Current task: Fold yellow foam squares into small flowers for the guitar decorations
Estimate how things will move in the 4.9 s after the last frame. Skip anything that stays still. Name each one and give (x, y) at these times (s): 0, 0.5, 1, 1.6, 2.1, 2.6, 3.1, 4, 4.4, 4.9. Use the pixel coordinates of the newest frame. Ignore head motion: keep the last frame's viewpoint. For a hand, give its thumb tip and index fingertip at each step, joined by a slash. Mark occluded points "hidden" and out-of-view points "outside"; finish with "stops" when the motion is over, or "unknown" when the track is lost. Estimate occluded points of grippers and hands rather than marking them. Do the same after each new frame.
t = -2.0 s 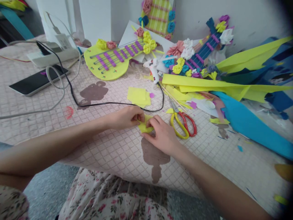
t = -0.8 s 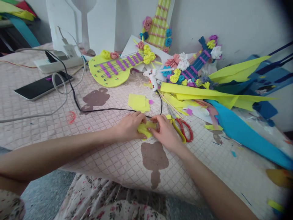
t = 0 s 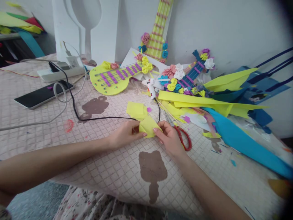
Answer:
small yellow foam square: (148, 127) (147, 139) (143, 144) (141, 140) (138, 139) (140, 136) (143, 135) stops
left hand: (147, 135)/(144, 134) (141, 141)/(133, 141) (143, 137)/(137, 140) (139, 139)/(143, 133) (139, 131)/(142, 124) (139, 130)/(141, 123) (133, 136)/(139, 139) (139, 137)/(139, 138) stops
right hand: (154, 129)/(157, 130) (150, 134)/(154, 137) (149, 136)/(152, 138) (151, 134)/(154, 127) (152, 140)/(148, 137) (150, 140)/(147, 142) (153, 139)/(151, 141) (149, 139)/(150, 141) stops

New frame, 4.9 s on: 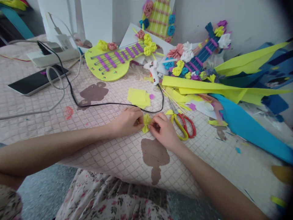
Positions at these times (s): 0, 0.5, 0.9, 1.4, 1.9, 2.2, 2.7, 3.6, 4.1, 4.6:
left hand: (141, 124)/(140, 125) (141, 123)/(139, 124) (141, 123)/(139, 124) (141, 124)/(139, 124) (142, 124)/(143, 124) (143, 125)/(143, 125) (143, 136)/(143, 124) (143, 129)/(142, 125) (141, 124)/(142, 124) (144, 127)/(142, 125)
right hand: (151, 126)/(153, 129) (151, 126)/(153, 128) (151, 126)/(153, 128) (151, 126)/(152, 128) (151, 126)/(149, 127) (150, 128)/(149, 127) (147, 132)/(148, 126) (150, 128)/(149, 123) (151, 126)/(150, 126) (151, 126)/(151, 126)

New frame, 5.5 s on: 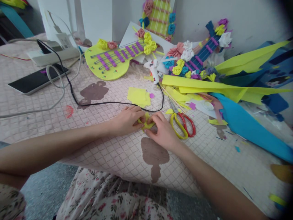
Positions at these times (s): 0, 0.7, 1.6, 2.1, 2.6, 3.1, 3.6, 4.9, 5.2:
small yellow foam square: (146, 123) (145, 121) (146, 122) (145, 121) (145, 121) (146, 122) (146, 122) (146, 130) (148, 122)
left hand: (142, 124)/(142, 123) (147, 128)/(143, 123) (145, 126)/(143, 123) (140, 120)/(140, 116) (144, 115)/(141, 114) (144, 130)/(141, 124) (141, 118)/(141, 115) (148, 123)/(144, 124) (146, 126)/(148, 118)
right hand: (146, 129)/(148, 125) (150, 124)/(149, 125) (148, 125)/(150, 122) (147, 124)/(149, 122) (147, 125)/(149, 122) (152, 125)/(150, 122) (152, 125)/(151, 122) (152, 121)/(153, 122) (157, 116)/(158, 119)

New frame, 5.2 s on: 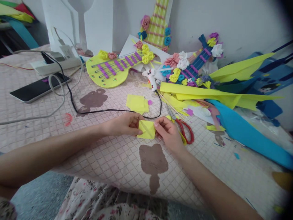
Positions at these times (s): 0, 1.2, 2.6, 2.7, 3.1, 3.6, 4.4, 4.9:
left hand: (144, 134)/(146, 126) (138, 137)/(141, 133) (140, 131)/(137, 133) (140, 131)/(137, 133) (139, 132)/(137, 133) (138, 131)/(141, 131) (139, 132)/(143, 132) (142, 126)/(141, 124)
right hand: (155, 124)/(156, 126) (149, 137)/(147, 138) (149, 135)/(150, 137) (149, 135)/(150, 137) (148, 135)/(150, 137) (150, 135)/(148, 134) (153, 131)/(150, 130) (151, 129)/(151, 128)

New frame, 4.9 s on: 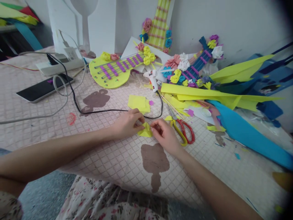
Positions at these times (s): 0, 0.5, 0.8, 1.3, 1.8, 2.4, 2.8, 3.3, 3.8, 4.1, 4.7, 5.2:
small yellow foam square: (146, 130) (147, 121) (149, 124) (149, 120) (147, 126) stops
left hand: (143, 126)/(143, 124) (145, 119)/(142, 119) (147, 121)/(144, 119) (147, 123)/(143, 123) (146, 122)/(143, 122) (144, 128)/(144, 123) (141, 131)/(142, 132) (142, 129)/(141, 131) (143, 129)/(141, 130) (142, 129)/(141, 130) (140, 129)/(143, 124) (142, 129)/(145, 129)
right hand: (153, 128)/(152, 128) (155, 124)/(156, 117) (154, 125)/(155, 120) (152, 126)/(153, 119) (155, 127)/(152, 122) (151, 132)/(150, 134) (152, 134)/(151, 135) (151, 132)/(151, 134) (152, 132)/(152, 133) (151, 132)/(151, 133) (152, 132)/(151, 127) (149, 133)/(148, 130)

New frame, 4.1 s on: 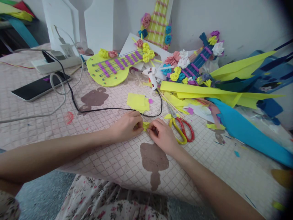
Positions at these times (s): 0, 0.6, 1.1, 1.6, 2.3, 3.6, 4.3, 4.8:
left hand: (141, 127)/(140, 129) (139, 127)/(142, 123) (141, 127)/(144, 128) (142, 127)/(142, 127) (142, 123)/(144, 121) (141, 117)/(141, 118) (143, 122)/(142, 123) (141, 124)/(141, 125)
right hand: (150, 130)/(151, 132) (152, 130)/(150, 125) (148, 132)/(147, 129) (149, 131)/(148, 129) (151, 125)/(151, 128) (152, 124)/(151, 124) (148, 125)/(149, 123) (150, 127)/(148, 128)

